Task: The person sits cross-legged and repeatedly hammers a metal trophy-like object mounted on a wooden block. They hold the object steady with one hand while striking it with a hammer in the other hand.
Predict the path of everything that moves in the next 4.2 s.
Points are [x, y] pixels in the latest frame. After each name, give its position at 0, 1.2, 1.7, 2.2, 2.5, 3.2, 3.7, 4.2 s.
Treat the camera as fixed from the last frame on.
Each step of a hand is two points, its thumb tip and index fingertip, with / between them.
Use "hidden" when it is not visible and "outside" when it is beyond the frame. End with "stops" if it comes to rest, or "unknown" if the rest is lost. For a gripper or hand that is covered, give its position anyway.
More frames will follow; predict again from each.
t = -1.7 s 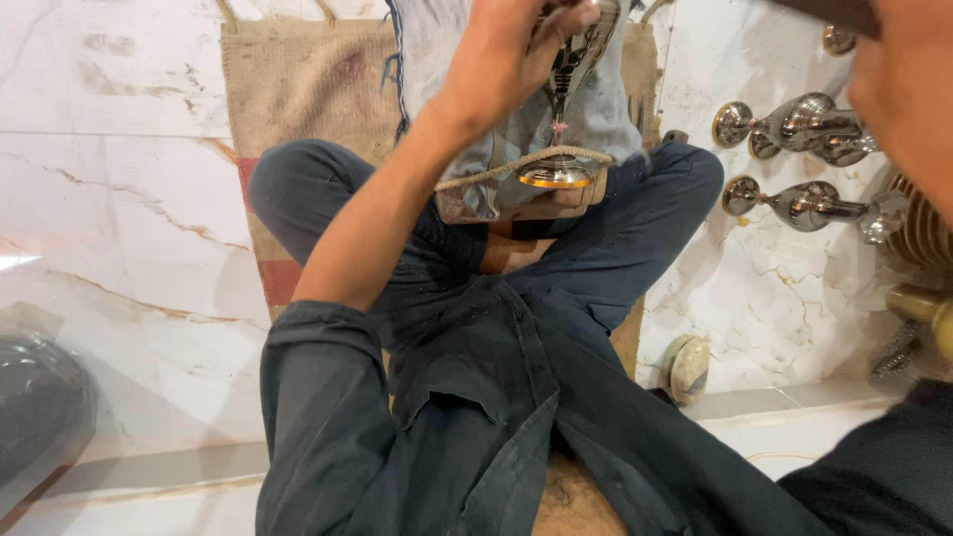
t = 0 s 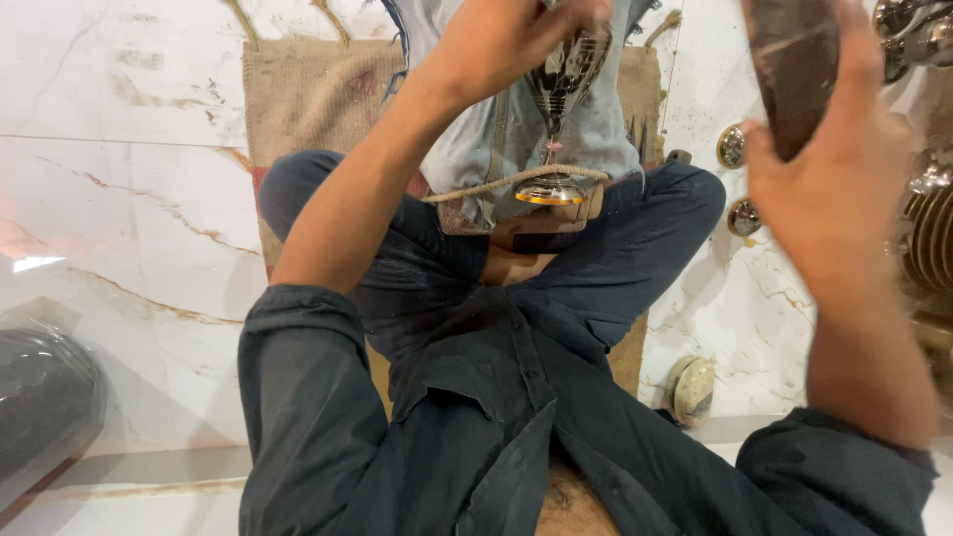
shiny metal vase: [563, 77] [563, 77] [563, 77] [563, 77] [563, 77] [554, 52] [550, 56] [561, 57]
flat wooden mallet stick: [795, 74] hidden hidden [693, 81] [603, 267] [581, 336] [581, 336] [583, 264]
small engraving chisel: hidden [517, 19] [527, 10] outside [289, 82] [281, 54] [288, 53] outside
left hand: [591, 15]/[591, 7] [555, 10]/[546, 1] [565, 12]/[566, 13] [393, 4]/outside [312, 75]/[285, 56] [302, 49]/[278, 34] [310, 51]/[284, 34] [557, 34]/outside
right hand: [756, 133]/[822, 30] [795, 74]/outside [791, 82]/outside [736, 138]/[782, 37] [588, 304]/[618, 263] [528, 173]/[527, 159] [528, 177]/[526, 165] [571, 289]/[599, 241]

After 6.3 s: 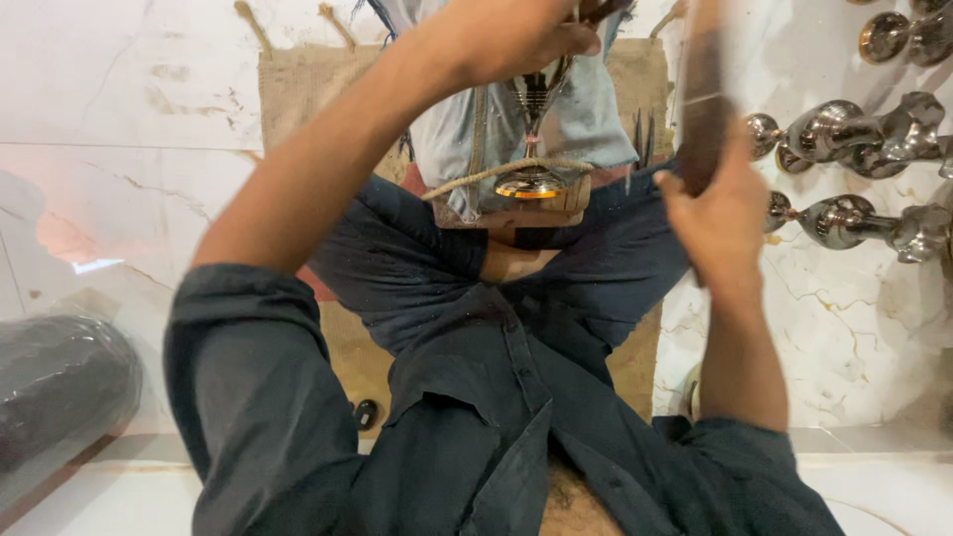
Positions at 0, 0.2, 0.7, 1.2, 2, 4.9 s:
flat wooden mallet stick: [704, 119] [642, 144] [799, 131] [846, 55] [695, 47] hidden
small engraving chisel: [599, 10] [617, 20] [628, 45] [584, 40] [504, 32] [512, 72]
left hand: [592, 44]/[593, 14] [588, 54]/[598, 27] [599, 70]/[646, 26] [578, 38]/[568, 30] [542, 30]/[512, 11] [545, 66]/[538, 54]
right hand: [657, 172]/[732, 100] [645, 190]/[683, 117] [714, 167]/[826, 132] [820, 106]/[887, 26] [782, 134]/[824, 71] [776, 165]/[816, 120]

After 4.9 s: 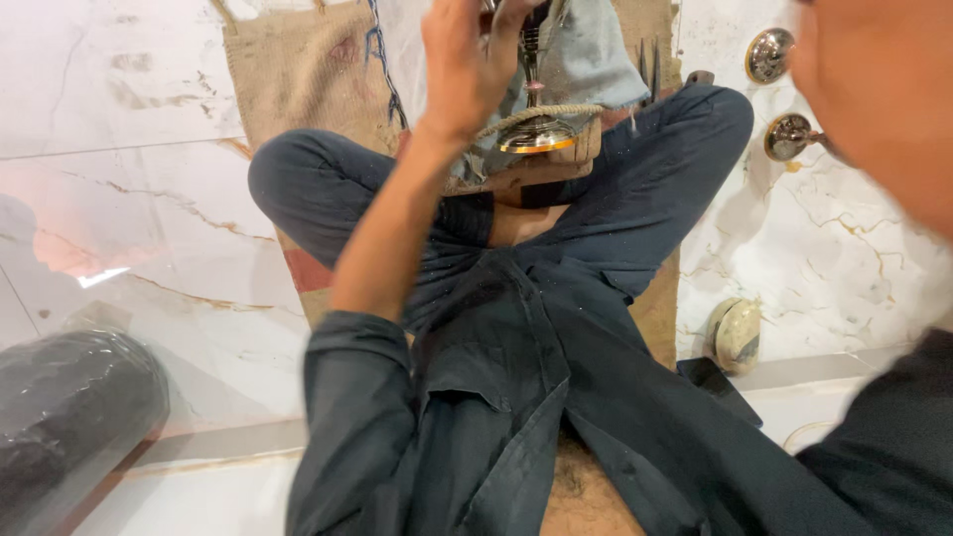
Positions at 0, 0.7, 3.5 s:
left hand: outside outside [521, 3]/[507, 5]
right hand: [792, 81]/[838, 21] [762, 91]/[793, 24] [828, 34]/outside

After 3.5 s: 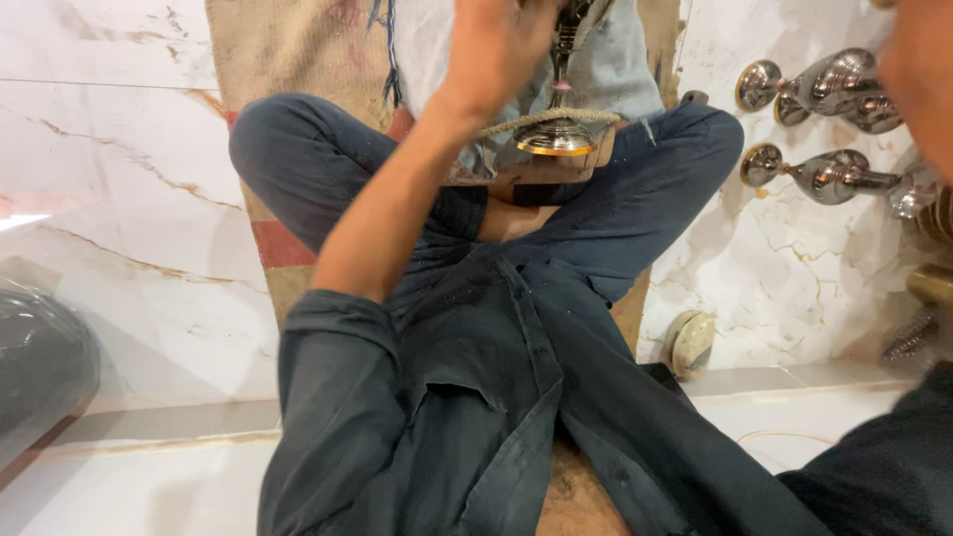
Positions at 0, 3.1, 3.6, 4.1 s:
flat wooden mallet stick: hidden [683, 108] [755, 93] outside
right hand: [826, 78]/[848, 49] [617, 160]/[705, 110] [707, 85]/[818, 55] [798, 45]/outside

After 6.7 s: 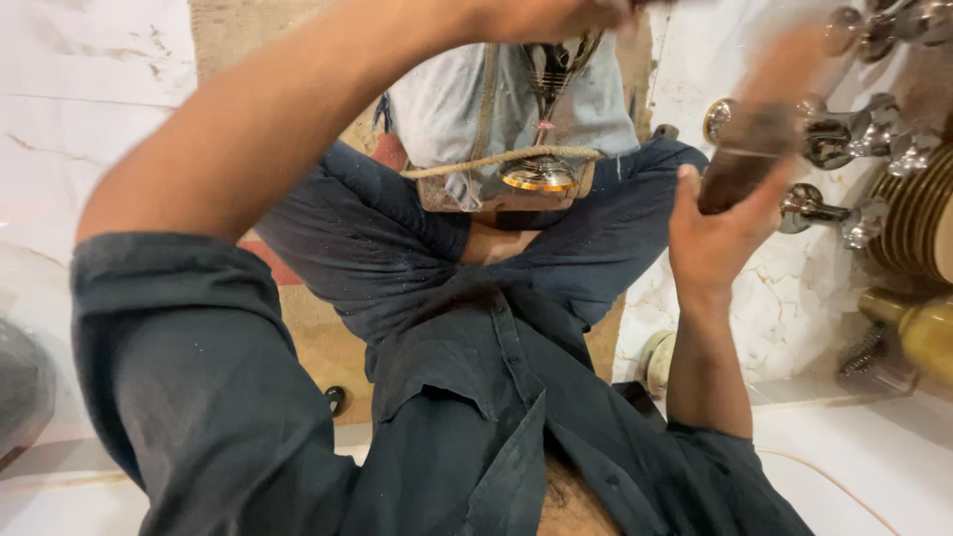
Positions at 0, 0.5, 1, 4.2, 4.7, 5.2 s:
flat wooden mallet stick: [752, 146] [870, 113] hidden [617, 131] [772, 104] hidden
right hand: [692, 169]/[800, 140] [792, 132]/[936, 70] [844, 57]/outside [610, 168]/[664, 95] [735, 114]/[766, 72] [726, 120]/[746, 87]

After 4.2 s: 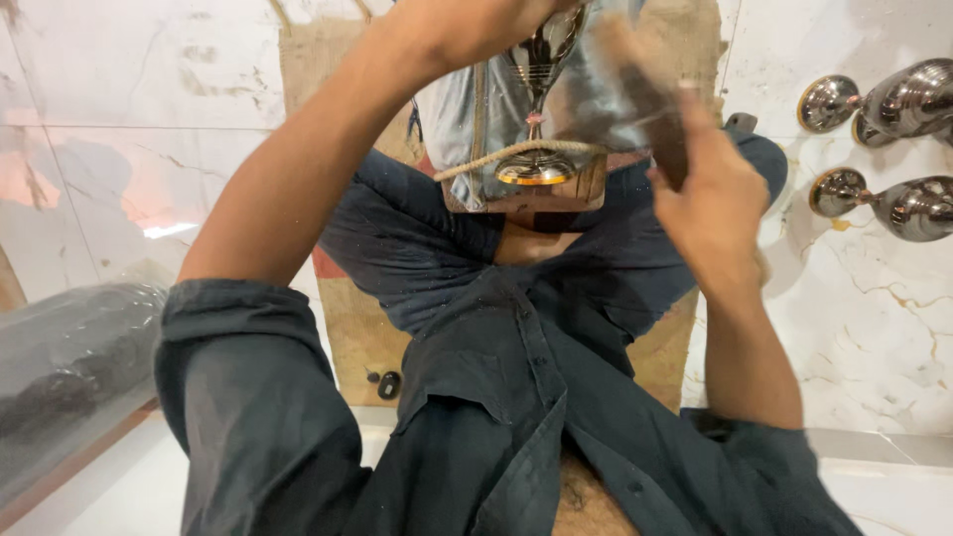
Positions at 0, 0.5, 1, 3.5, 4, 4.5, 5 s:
flat wooden mallet stick: [663, 127] [860, 78] hidden hidden hidden [572, 60] [640, 255]
small engraving chisel: hidden hidden hidden hidden hidden [501, 83] [315, 83]
right hand: [660, 168]/[714, 80] [811, 96]/[846, 39] [792, 104]/[813, 61] unknown

